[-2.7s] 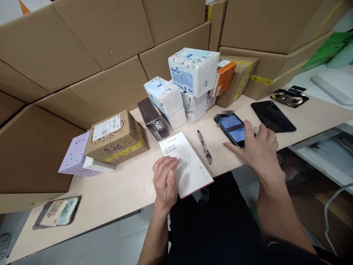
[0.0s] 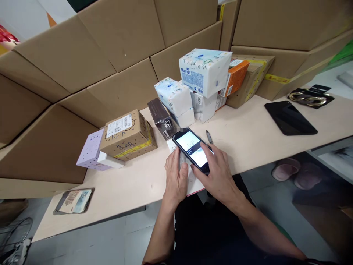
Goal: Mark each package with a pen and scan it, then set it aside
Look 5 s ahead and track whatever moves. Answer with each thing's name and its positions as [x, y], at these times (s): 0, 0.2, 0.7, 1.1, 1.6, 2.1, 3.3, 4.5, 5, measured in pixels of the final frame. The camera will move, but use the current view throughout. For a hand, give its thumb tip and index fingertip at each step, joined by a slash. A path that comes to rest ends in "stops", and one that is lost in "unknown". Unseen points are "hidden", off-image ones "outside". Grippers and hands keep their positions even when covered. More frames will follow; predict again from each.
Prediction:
black handheld scanner: [192, 150] [192, 150] [213, 143] [248, 134] [251, 132] [252, 131] [261, 131] [256, 132] [256, 132]
white power bank box: [190, 173] [190, 173] [194, 163] [194, 163] [192, 162] [112, 164] [109, 132] stops
dark brown snack box: [162, 118] [162, 118] [162, 118] [162, 118] [162, 118] [162, 118] [167, 128] [177, 154] [177, 158]
left hand: [184, 164]/[179, 147] [184, 164]/[178, 147] [183, 164]/[180, 148] [181, 170]/[184, 157] [195, 188]/[202, 173] [115, 198]/[76, 203] [169, 137]/[162, 127] unknown
right hand: [195, 164]/[200, 142] [195, 163]/[200, 142] [211, 156]/[221, 135] [240, 144]/[257, 127] [239, 142]/[262, 125] [244, 139]/[257, 125] [246, 140]/[254, 129] [194, 169]/[197, 140] [203, 161]/[197, 143]

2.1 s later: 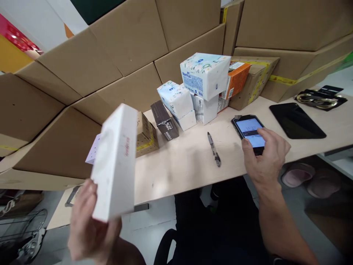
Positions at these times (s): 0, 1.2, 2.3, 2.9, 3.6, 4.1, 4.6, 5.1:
pen: [214, 149] [214, 149] [214, 149] [214, 149] [214, 149] [211, 148] [224, 138] [211, 139]
black handheld scanner: [252, 134] [260, 135] [256, 135] stops
white power bank box: [115, 162] [114, 133] stops
dark brown snack box: [165, 121] [168, 129] [177, 155] [176, 159] [181, 159] [186, 164] [190, 165] [190, 164]
left hand: [117, 193]/[84, 194] [169, 139]/[163, 128] unknown
right hand: [244, 142]/[257, 128] [246, 143]/[254, 132] [193, 170]/[197, 142] [202, 163]/[196, 145] [213, 144]/[205, 138] [215, 147]/[209, 148] [215, 137]/[210, 137] [194, 142]/[193, 146]

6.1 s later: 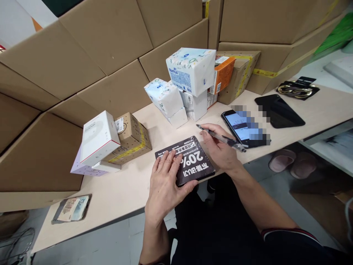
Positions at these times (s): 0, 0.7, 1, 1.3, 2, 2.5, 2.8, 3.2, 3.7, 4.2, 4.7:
pen: [222, 138] [204, 136] stops
black handheld scanner: [244, 127] [244, 127] [243, 127] [238, 129] [179, 145] [179, 145] [179, 146] [179, 146] [180, 147] [180, 147] [232, 130]
dark brown snack box: [185, 162] [174, 148] [178, 151] [177, 153] [168, 158] [169, 157] [169, 157] [169, 157] [169, 158] [170, 158] [179, 153]
left hand: [196, 182]/[183, 155] [184, 161]/[174, 147] [188, 165]/[179, 150] [188, 171]/[190, 163] [169, 163]/[162, 148] [171, 160]/[166, 146] [171, 160]/[166, 146] [171, 159]/[166, 146] [171, 160]/[165, 146] [171, 160]/[164, 146] [176, 169]/[168, 147]
right hand: [205, 133]/[201, 127] [224, 142]/[230, 125] [232, 140]/[255, 120] [233, 141]/[252, 122] [182, 161]/[189, 138] [181, 161]/[189, 139] [182, 161]/[189, 139] [182, 161]/[188, 139] [182, 161]/[188, 139] [182, 161]/[188, 139] [227, 143]/[245, 123]

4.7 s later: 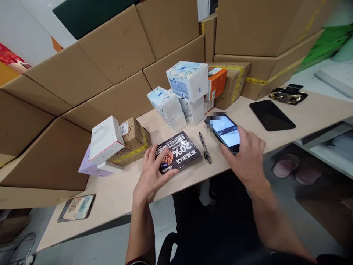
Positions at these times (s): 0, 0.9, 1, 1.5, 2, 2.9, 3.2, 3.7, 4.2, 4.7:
black handheld scanner: [226, 132] [240, 132] stops
dark brown snack box: [178, 154] [167, 157] [159, 152] [152, 143] [146, 122] [150, 129] stops
white and blue tissue pack: [164, 105] [164, 105] [164, 105] [164, 105] [164, 105] [167, 149] [173, 162] [172, 160] [174, 154] [178, 152]
left hand: [175, 169]/[168, 148] [161, 173]/[155, 158] [148, 167]/[150, 159] [161, 164]/[162, 151] [165, 126]/[160, 115] [153, 157]/[152, 146] [145, 164]/[144, 155] [149, 172]/[152, 165] [161, 174]/[146, 160] [157, 176]/[146, 160]
right hand: [222, 144]/[237, 126] [221, 147]/[226, 132] [203, 158]/[201, 145] [169, 162]/[161, 151] [197, 158]/[192, 154] [200, 148]/[197, 137] [199, 153]/[191, 147] [196, 157]/[188, 152] [203, 157]/[195, 144] [204, 156]/[198, 140]

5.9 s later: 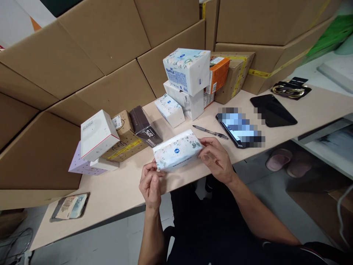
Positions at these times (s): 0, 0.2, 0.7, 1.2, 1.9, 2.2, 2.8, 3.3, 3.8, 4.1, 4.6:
pen: [210, 132] [210, 132] [201, 127] [215, 128] [218, 128] [198, 132] [196, 132] [207, 130] [206, 138] [204, 141] [199, 134]
white and blue tissue pack: [178, 151] [179, 151] [179, 151] [179, 150] [178, 150] [177, 150] [178, 151] [178, 151] [175, 148] [175, 147] [163, 153]
left hand: [155, 176]/[164, 176] [157, 176]/[166, 175] [155, 178]/[162, 176] [179, 168]/[177, 157] [178, 166]/[177, 158] [182, 163]/[179, 152] [182, 162]/[179, 153] [182, 162]/[179, 152] [175, 157]/[173, 149] [177, 160]/[174, 151] [187, 177]/[192, 169]
right hand: [202, 156]/[199, 160] [213, 138]/[205, 144] [205, 133]/[200, 126] [211, 129]/[212, 123] [211, 129]/[202, 126] [184, 136]/[182, 141] [183, 138]/[182, 145] [190, 133]/[186, 136] [212, 138]/[200, 130] [209, 139]/[199, 131] [227, 137]/[243, 121]

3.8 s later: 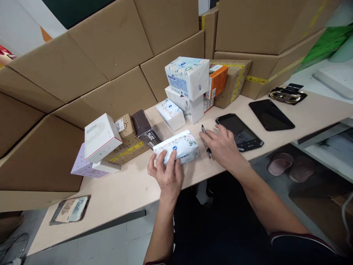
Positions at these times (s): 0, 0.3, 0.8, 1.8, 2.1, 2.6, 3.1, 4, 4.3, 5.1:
pen: [206, 141] [205, 144] [200, 137] stops
black handheld scanner: [239, 132] [239, 132] [235, 131] [189, 154] [189, 154] [188, 152] [189, 152] [195, 149] [218, 136] [232, 131]
white and blue tissue pack: [176, 150] [176, 150] [165, 156] [165, 156] [165, 156] [165, 156] [165, 156] [165, 156] [165, 156] [133, 170]
left hand: [176, 160]/[175, 152] [178, 163]/[175, 154] [188, 179]/[193, 172] [187, 176]/[171, 156] [184, 175]/[169, 155] [185, 174]/[169, 155] [185, 173]/[170, 154] [184, 180]/[170, 164] [165, 172]/[154, 161] [130, 182]/[117, 172]
right hand: [213, 141]/[201, 133] [209, 142]/[199, 134] [228, 140]/[243, 125] [193, 168]/[203, 146] [192, 168]/[202, 146] [192, 167]/[202, 146] [192, 166]/[201, 146] [195, 163]/[207, 142] [214, 149]/[231, 128] [228, 141]/[234, 128]

